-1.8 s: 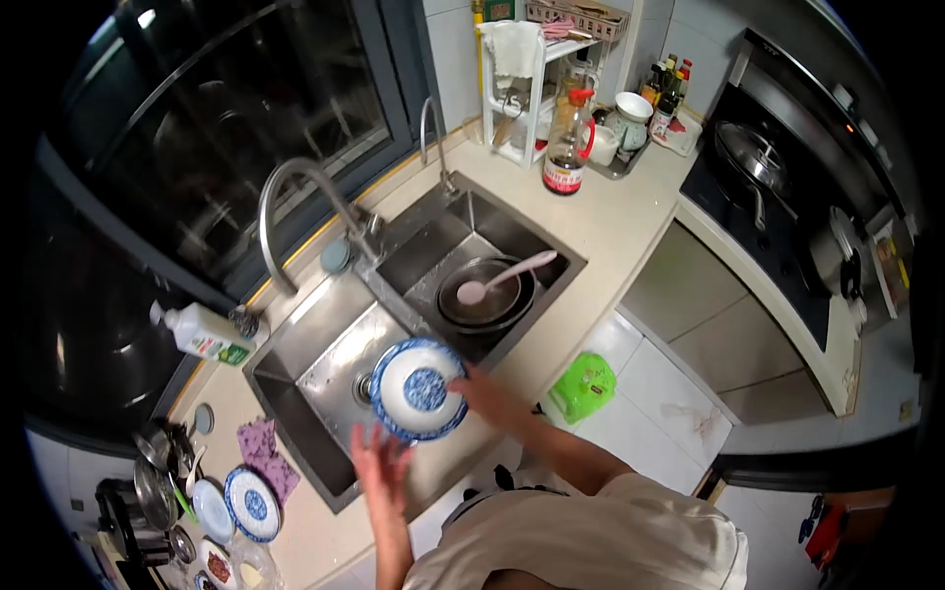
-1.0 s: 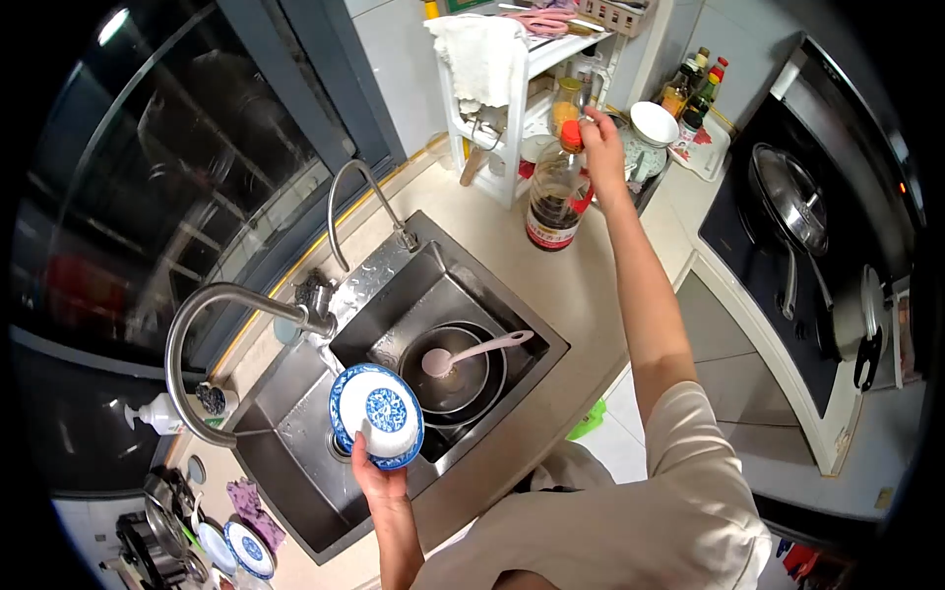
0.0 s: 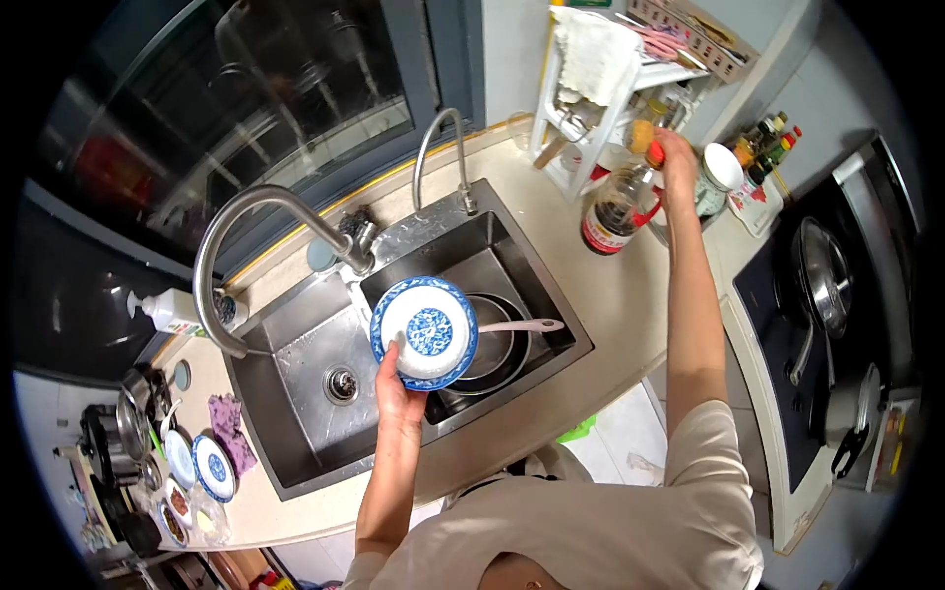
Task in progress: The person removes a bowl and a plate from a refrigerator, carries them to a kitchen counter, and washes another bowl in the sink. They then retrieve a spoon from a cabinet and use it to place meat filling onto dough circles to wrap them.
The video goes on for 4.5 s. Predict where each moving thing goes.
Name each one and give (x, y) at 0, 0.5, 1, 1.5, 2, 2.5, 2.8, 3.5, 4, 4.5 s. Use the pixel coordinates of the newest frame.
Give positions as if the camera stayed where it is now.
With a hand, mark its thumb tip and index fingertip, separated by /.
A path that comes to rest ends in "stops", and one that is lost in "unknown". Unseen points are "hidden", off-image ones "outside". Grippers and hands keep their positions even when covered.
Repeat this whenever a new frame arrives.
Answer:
small blue-and-white patterned bowl: (424, 333) (417, 293) (424, 279) (363, 333) (416, 306) (428, 308) (431, 309) (435, 291) (381, 348) (254, 509)
thin gooseneck faucet: (452, 136) (458, 137) (462, 154) (465, 150) (451, 160) (447, 161) (447, 159) (445, 161) (453, 158) (218, 442)
left hand: (394, 343)/(408, 332) (388, 304)/(395, 297) (409, 293)/(403, 287) (381, 351)/(385, 339) (415, 331)/(399, 314) (423, 330)/(414, 318) (426, 329)/(418, 318) (432, 318)/(421, 303) (381, 374)/(366, 349) (252, 535)/(246, 523)
right hand: (664, 136)/(657, 126) (465, 204)/(471, 198) (455, 216)/(458, 215) (464, 204)/(467, 200) (455, 214)/(455, 210) (457, 215)/(456, 210) (458, 216)/(457, 213) (454, 212)/(458, 213) (478, 194)/(486, 186) (261, 474)/(260, 474)

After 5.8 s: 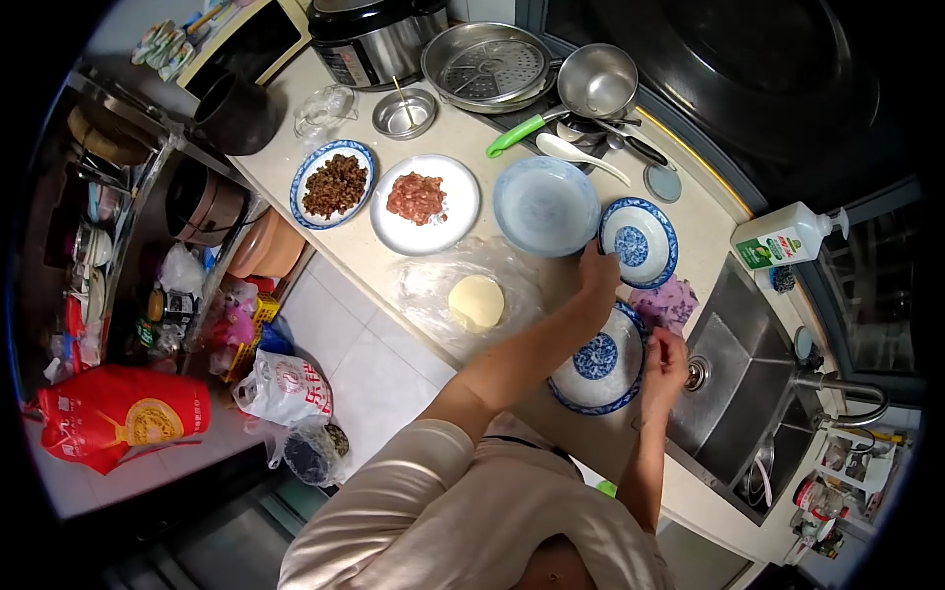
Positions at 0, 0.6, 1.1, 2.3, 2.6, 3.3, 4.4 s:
left hand: (617, 252)/(608, 239) (448, 291)/(452, 278) (451, 309)/(457, 283) (199, 274)/(194, 268) (123, 328)/(120, 326) (86, 300)/(86, 298) (71, 310)/(72, 306)
right hand: (656, 339)/(657, 333) (502, 328)/(506, 319) (497, 313)/(505, 306) (270, 268)/(275, 269) (171, 274)/(168, 275) (135, 283)/(132, 281) (139, 287)/(137, 286)

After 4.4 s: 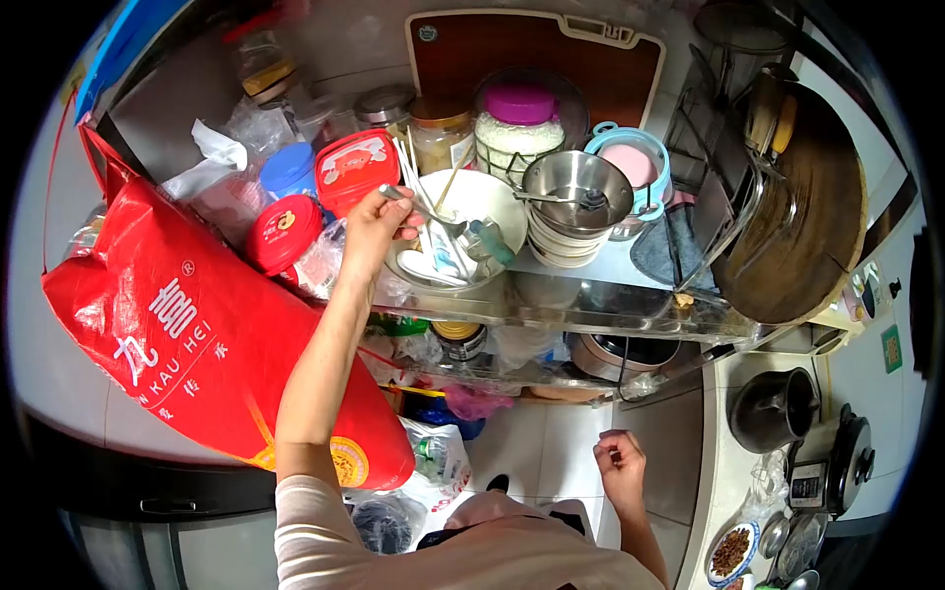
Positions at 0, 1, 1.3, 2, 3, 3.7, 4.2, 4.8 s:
metal spoon: (422, 211) (713, 564) outside hidden hidden hidden hidden hidden
left hand: (404, 200)/(411, 196) (717, 542)/(719, 537) outside unknown
right hand: (599, 448)/(602, 447) (702, 581)/(717, 580) outside unknown

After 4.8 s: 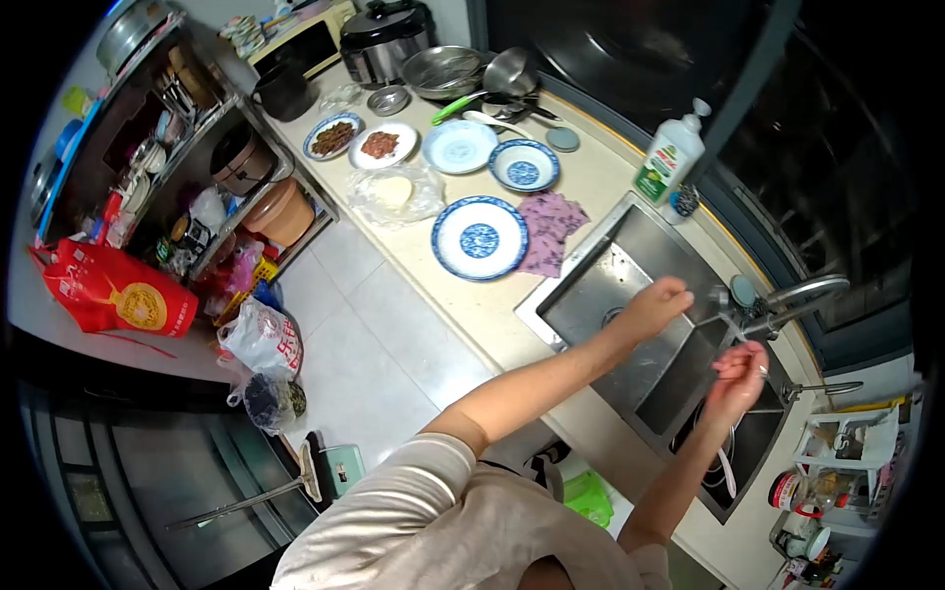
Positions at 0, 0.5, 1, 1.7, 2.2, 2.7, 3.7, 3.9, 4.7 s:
metal spoon: (737, 330) (634, 314) (482, 175) (368, 131) (350, 134) (317, 124) (321, 136) (317, 136) (344, 139)
left hand: (685, 290)/(684, 302) (553, 290)/(568, 262) (359, 266)/(358, 255) (326, 198)/(324, 196) (313, 156)/(313, 156) (306, 150)/(313, 143) (318, 136)/(328, 130) (312, 133)/(315, 128) (355, 157)/(364, 151)
right hand: (761, 353)/(748, 347) (658, 317)/(656, 316) (496, 198)/(496, 195) (377, 144)/(378, 140) (351, 142)/(352, 138) (316, 138)/(318, 133) (320, 150)/(321, 143) (319, 151)/(316, 140) (337, 152)/(341, 150)

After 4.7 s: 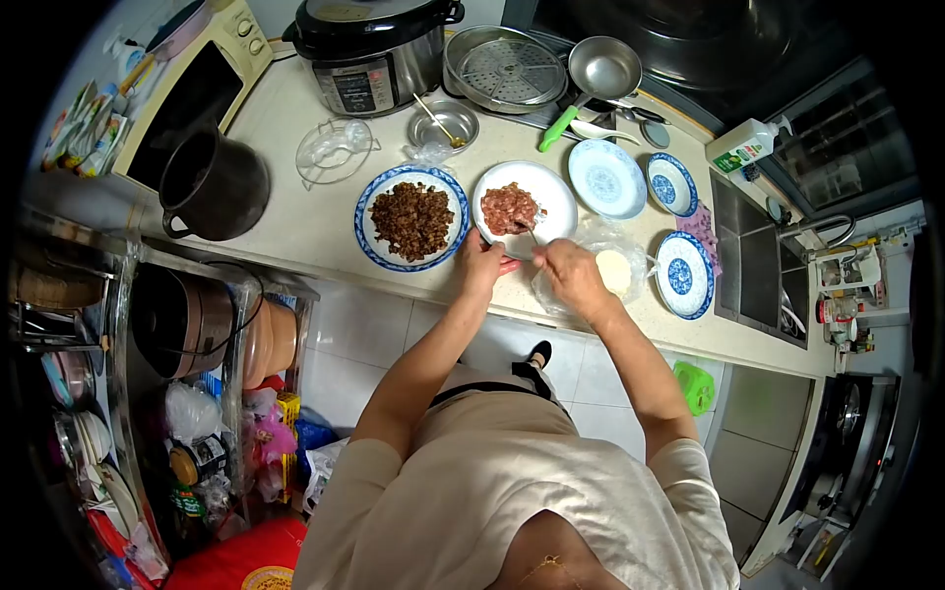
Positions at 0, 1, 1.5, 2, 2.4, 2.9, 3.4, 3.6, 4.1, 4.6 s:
metal spoon: (530, 233) (531, 257) (542, 249) (538, 237) (523, 243) (521, 245) (528, 244) (530, 246) (542, 253) (542, 253)
left hand: (501, 243)/(495, 226) (498, 243)/(491, 227) (500, 243)/(493, 226) (499, 245)/(492, 227) (502, 244)/(492, 227) (502, 246)/(489, 229) (514, 236)/(498, 234) (502, 227)/(497, 233) (486, 248)/(483, 249) (612, 306)/(615, 300)
right hand: (538, 261)/(540, 254) (551, 298)/(546, 286) (565, 267)/(558, 267) (546, 259)/(546, 252) (551, 261)/(541, 261) (563, 261)/(551, 260) (576, 259)/(564, 256) (567, 260)/(559, 256) (576, 292)/(583, 278) (625, 316)/(628, 300)

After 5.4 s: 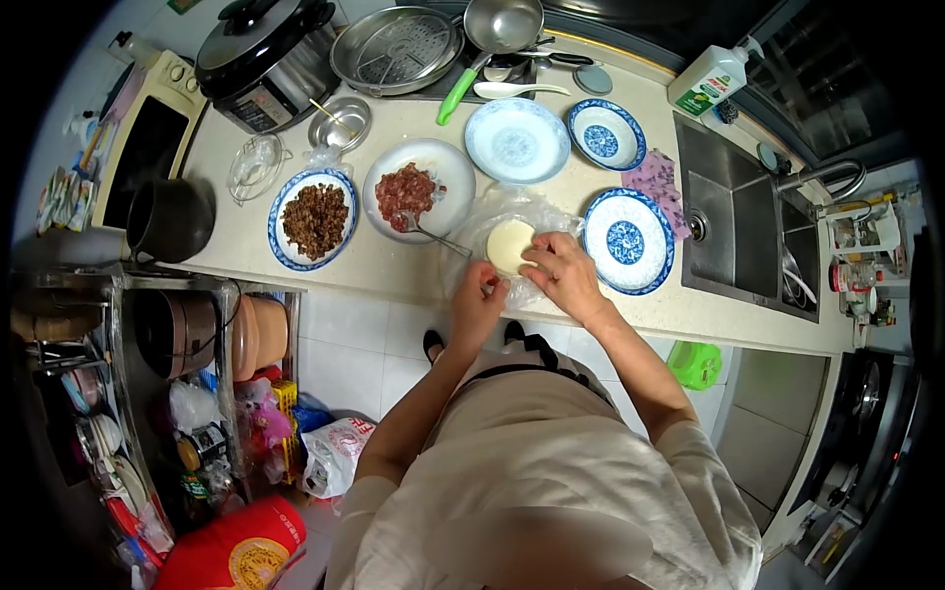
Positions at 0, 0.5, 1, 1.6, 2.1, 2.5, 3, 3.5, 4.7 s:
single round dough wrapper: (511, 245) (507, 249) (502, 251) (498, 251) (498, 253) (494, 253) (489, 255) (491, 256) (503, 248)
left hand: (506, 284)/(494, 273) (505, 285)/(495, 275) (506, 282)/(496, 275) (504, 280)/(494, 272) (504, 282)/(497, 274) (504, 282)/(496, 273) (503, 281)/(497, 273) (501, 283)/(494, 274) (507, 266)/(511, 264)
right hand: (530, 273)/(531, 259) (527, 268)/(531, 263) (519, 274)/(523, 266) (509, 271)/(521, 263) (509, 269)/(518, 261) (509, 271)/(506, 262) (503, 275)/(502, 266) (507, 269)/(509, 258) (523, 258)/(524, 255)

